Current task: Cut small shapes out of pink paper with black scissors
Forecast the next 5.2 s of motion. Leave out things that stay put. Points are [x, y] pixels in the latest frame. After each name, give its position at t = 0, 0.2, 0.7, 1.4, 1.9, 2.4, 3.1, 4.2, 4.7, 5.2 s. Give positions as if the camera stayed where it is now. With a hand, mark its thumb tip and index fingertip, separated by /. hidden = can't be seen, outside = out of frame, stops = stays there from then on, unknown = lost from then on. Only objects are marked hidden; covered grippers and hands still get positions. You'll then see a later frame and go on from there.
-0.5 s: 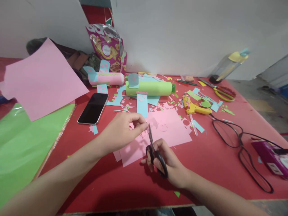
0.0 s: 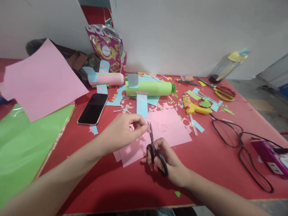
black-handled scissors: [153, 148] [155, 146] [156, 145] [157, 144] [156, 145] [156, 145] [156, 146] [171, 134] stops
small pink paper cutout: [149, 127] [151, 129] [154, 132] [155, 130] [154, 130] [152, 128] [150, 126] [154, 135] [156, 138] [157, 141]
left hand: [147, 126]/[144, 134] [149, 130]/[147, 137] [152, 132]/[148, 141] [156, 130]/[146, 142] [154, 130]/[151, 144] [147, 127]/[146, 139] [147, 123]/[142, 133] [149, 133]/[150, 137] [149, 139]/[150, 144] [154, 140]/[153, 146]
right hand: [156, 157]/[157, 153] [158, 155]/[159, 152] [161, 154]/[159, 150] [160, 153]/[159, 150] [159, 154]/[159, 151] [159, 154]/[159, 151] [158, 155]/[159, 153] [161, 141]/[171, 137] [159, 142]/[172, 134] [159, 144]/[172, 135]

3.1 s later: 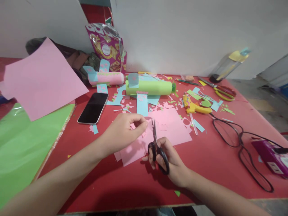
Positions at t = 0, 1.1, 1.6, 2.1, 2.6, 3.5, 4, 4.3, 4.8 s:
black-handled scissors: [156, 145] [172, 133] [170, 133] [169, 133] [170, 133] [163, 136] [159, 144] [160, 145] [160, 142]
small pink paper cutout: [150, 125] [154, 134] [157, 138] [158, 140] hidden hidden hidden hidden hidden
small pink paper cutout: hidden hidden hidden hidden hidden [133, 117] [147, 123] [150, 126] [152, 128]
left hand: [147, 123]/[142, 133] [150, 132]/[150, 136] [149, 138]/[151, 143] [154, 139]/[153, 145] [134, 117]/[131, 121] [130, 115]/[127, 119] [145, 123]/[143, 130] [147, 126]/[146, 133] [147, 127]/[147, 134]
right hand: [158, 154]/[159, 152] [161, 140]/[171, 136] [159, 142]/[173, 133] [159, 143]/[172, 134] [160, 140]/[172, 133] [153, 146]/[166, 140] [162, 157]/[162, 148] [167, 158]/[161, 148] [167, 154]/[160, 148]

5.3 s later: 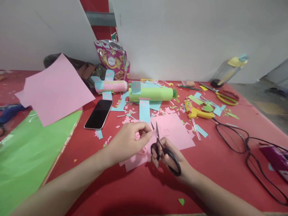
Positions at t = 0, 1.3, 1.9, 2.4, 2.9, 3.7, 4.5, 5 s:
black-handled scissors: [160, 146] [167, 144] [166, 143] [159, 151] [158, 151] [157, 151] [156, 150] [158, 149]
small pink paper cutout: [154, 133] [155, 151] [154, 139] [149, 128] [149, 130] [149, 131] [149, 132] [153, 135]
left hand: [150, 132]/[150, 140] [149, 149]/[148, 156] [153, 137]/[150, 145] [148, 129]/[145, 136] [147, 131]/[146, 138] [147, 132]/[144, 141] [147, 133]/[144, 141] [151, 136]/[149, 141]
right hand: [166, 155]/[162, 152] [156, 153]/[166, 145] [159, 150]/[168, 145] [163, 162]/[160, 154] [165, 163]/[161, 155] [161, 160]/[161, 155] [159, 161]/[160, 155] [164, 159]/[160, 155]

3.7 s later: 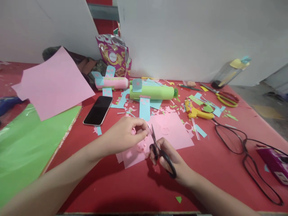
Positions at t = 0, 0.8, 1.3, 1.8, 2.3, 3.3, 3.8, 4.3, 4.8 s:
black-handled scissors: [158, 148] [156, 148] [159, 147] [159, 147] [159, 146] [165, 144] [168, 141] [158, 148] [158, 149]
small pink paper cutout: [150, 129] [150, 130] [153, 132] [155, 134] [155, 133] [155, 152] [157, 148] [148, 122] [150, 130]
left hand: [148, 130]/[145, 138] [147, 131]/[144, 138] [152, 133]/[149, 139] [155, 134]/[151, 141] [155, 133]/[152, 141] [149, 155]/[146, 161] [154, 147]/[153, 154] [147, 123]/[144, 129] [146, 132]/[144, 138]
right hand: [162, 158]/[161, 153] [160, 158]/[160, 153] [164, 156]/[160, 153] [164, 156]/[161, 151] [161, 155]/[161, 152] [154, 151]/[167, 145] [156, 147]/[169, 142] [155, 160]/[160, 150] [162, 162]/[161, 152]

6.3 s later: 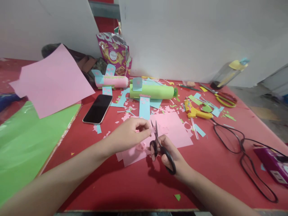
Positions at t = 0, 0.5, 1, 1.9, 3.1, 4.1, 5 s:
black-handled scissors: [158, 145] [158, 145] [158, 144] [168, 141] [155, 149] [155, 149] [157, 146]
small pink paper cutout: [153, 131] [154, 132] [154, 131] [153, 150] [147, 125] [147, 127] [151, 131]
left hand: [150, 131]/[148, 138] [150, 132]/[149, 139] [152, 132]/[149, 139] [148, 149]/[149, 157] [147, 123]/[140, 130] [148, 126]/[142, 132] [150, 129]/[143, 136]
right hand: [164, 156]/[160, 149] [166, 155]/[160, 150] [161, 152]/[161, 149] [155, 149]/[166, 143] [158, 159]/[159, 153] [154, 159]/[159, 152] [160, 155]/[161, 150]

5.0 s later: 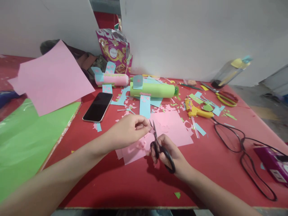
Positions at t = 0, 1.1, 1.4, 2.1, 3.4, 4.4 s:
black-handled scissors: [158, 145] [159, 143] [165, 139] [168, 137] [157, 145] [157, 145]
small pink paper cutout: [152, 129] [154, 128] [154, 140] [155, 143] [152, 127] [151, 126]
left hand: [151, 128]/[143, 134] [152, 128]/[149, 133] [149, 140]/[148, 145] [149, 142]/[149, 148] [149, 125]/[147, 131] [149, 125]/[146, 132]
right hand: [161, 154]/[161, 149] [158, 151]/[162, 148] [158, 149]/[165, 142] [157, 144]/[168, 140] [162, 156]/[160, 149] [158, 153]/[160, 149]

